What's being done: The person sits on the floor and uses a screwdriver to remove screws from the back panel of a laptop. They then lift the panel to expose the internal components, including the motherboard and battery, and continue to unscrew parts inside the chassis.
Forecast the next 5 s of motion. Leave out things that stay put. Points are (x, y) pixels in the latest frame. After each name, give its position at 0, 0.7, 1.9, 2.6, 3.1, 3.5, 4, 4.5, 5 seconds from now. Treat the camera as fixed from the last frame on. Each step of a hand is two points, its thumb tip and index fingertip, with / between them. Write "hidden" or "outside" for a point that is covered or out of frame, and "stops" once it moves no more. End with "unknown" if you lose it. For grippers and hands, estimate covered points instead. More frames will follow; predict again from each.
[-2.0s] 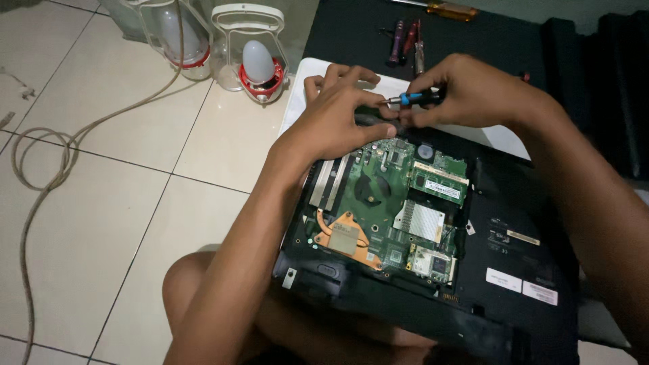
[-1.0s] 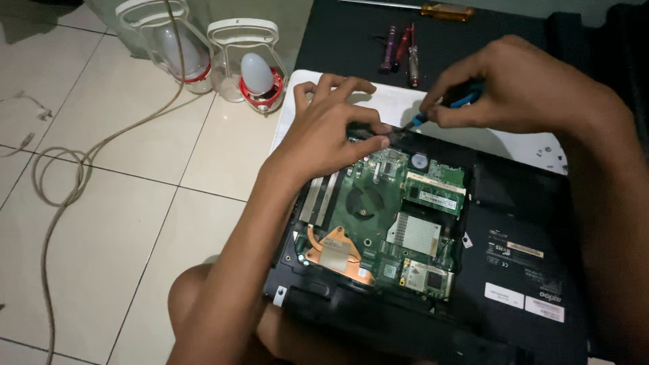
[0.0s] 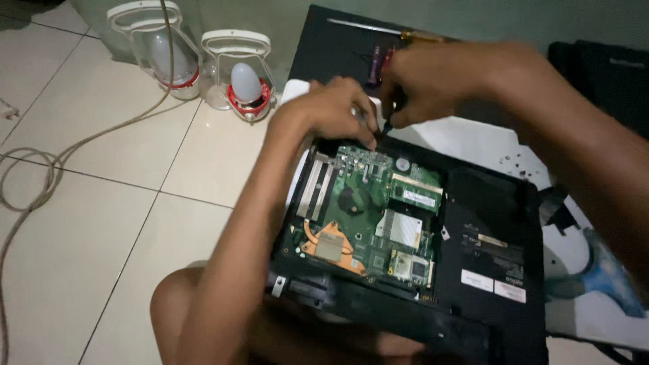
blue and black screwdriver: (396, 105) (396, 120) (384, 124) (400, 100) (408, 102) (402, 99) (403, 98) (389, 103) (399, 112)
left hand: (375, 150)/(371, 138) (382, 131)/(389, 126) (371, 133)/(375, 134) (370, 148)/(382, 129) (379, 138)/(380, 140) (373, 142)/(381, 130) (388, 139)/(387, 120) (383, 141)/(385, 132) (399, 144)/(379, 130)
right hand: (394, 125)/(393, 116) (389, 98)/(418, 105) (377, 115)/(398, 108) (400, 114)/(397, 101) (404, 112)/(405, 100) (404, 114)/(400, 98) (398, 113)/(397, 97) (376, 107)/(414, 104) (393, 100)/(421, 106)

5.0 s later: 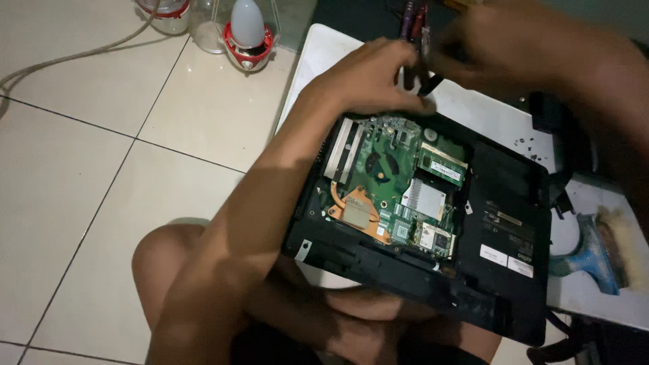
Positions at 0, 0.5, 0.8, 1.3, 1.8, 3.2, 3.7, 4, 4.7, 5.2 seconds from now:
blue and black screwdriver: (438, 77) (457, 60) (456, 64) (456, 53) (461, 52) outside (604, 116) (563, 119) (535, 118) (571, 135)
left hand: (434, 112)/(412, 95) (428, 100)/(416, 98) (412, 81)/(425, 89) (414, 89)/(412, 93) (416, 77)/(420, 89) (416, 116)/(413, 98) (413, 117)/(413, 99) (415, 115)/(415, 101) (414, 113)/(412, 93) (418, 114)/(420, 101)
right hand: (436, 63)/(462, 74) (451, 66)/(467, 45) (453, 80)/(444, 13) (448, 71)/(442, 47) (441, 62)/(444, 50) outside (583, 128)/(589, 123) (556, 134)/(563, 122) (526, 141)/(556, 116) (562, 145)/(559, 146)

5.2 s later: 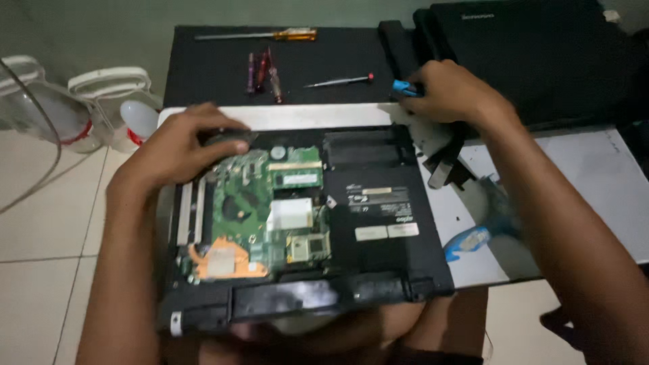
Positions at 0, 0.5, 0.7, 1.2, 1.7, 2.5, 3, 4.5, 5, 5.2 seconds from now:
blue and black screwdriver: (409, 89) (391, 88) (386, 96) (388, 99) (402, 105) (373, 93) (408, 82) hidden (470, 276) (473, 276)
black laptop with exposed motherboard: (299, 223) (301, 224) (301, 225) (295, 225) (296, 223) (299, 224) (299, 210) (336, 225) (306, 224) (299, 225)
left hand: (244, 148)/(252, 132) (242, 149)/(246, 137) (244, 149)/(250, 138) (244, 149)/(248, 141) (244, 149)/(247, 141) (245, 149)/(248, 139) (243, 148)/(243, 134) (422, 274)/(425, 231) (436, 300)/(433, 244) (435, 300)/(430, 242)
right hand: (404, 101)/(408, 101) (392, 101)/(394, 89) (390, 107)/(392, 99) (393, 113)/(393, 107) (412, 118)/(402, 118) (375, 101)/(374, 81) (394, 89)/(400, 68) unknown

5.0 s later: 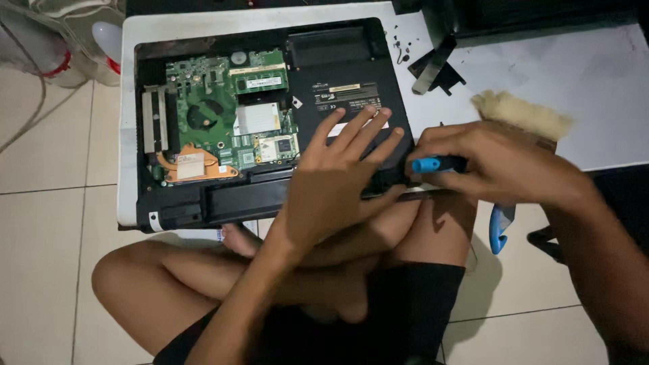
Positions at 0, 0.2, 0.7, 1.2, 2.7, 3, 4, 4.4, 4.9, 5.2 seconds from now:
blue and black screwdriver: (440, 164) (443, 163) (446, 168) (446, 170) (471, 135) (455, 152) (440, 153) (465, 140) stops
left hand: (405, 188)/(401, 133) (405, 189)/(399, 132) (403, 190)/(399, 133) (402, 189)/(398, 133) (401, 189)/(407, 167) (402, 190)/(405, 167) (400, 195)/(396, 140) stops
right hand: (428, 178)/(409, 173) (421, 182)/(412, 170) (426, 183)/(413, 169) (427, 186)/(412, 168) (456, 147)/(452, 130) (441, 176)/(433, 143) (436, 140)/(491, 130) (443, 155)/(477, 126) (446, 158)/(470, 140) (450, 156)/(462, 134)

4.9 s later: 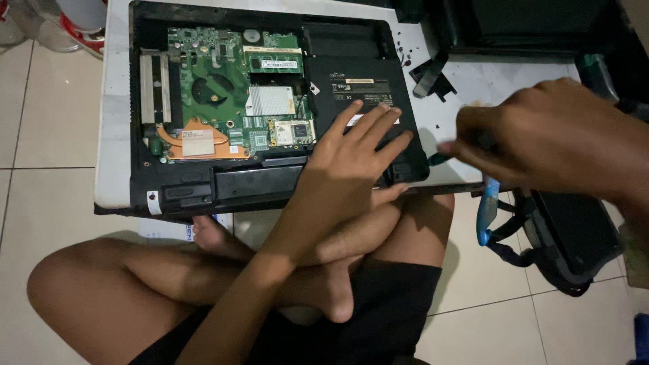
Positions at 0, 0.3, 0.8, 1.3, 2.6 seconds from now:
right hand: (454, 153)/(473, 139) (456, 152)/(465, 133) (440, 150)/(470, 135) (458, 162)/(457, 131) (441, 161)/(482, 148)

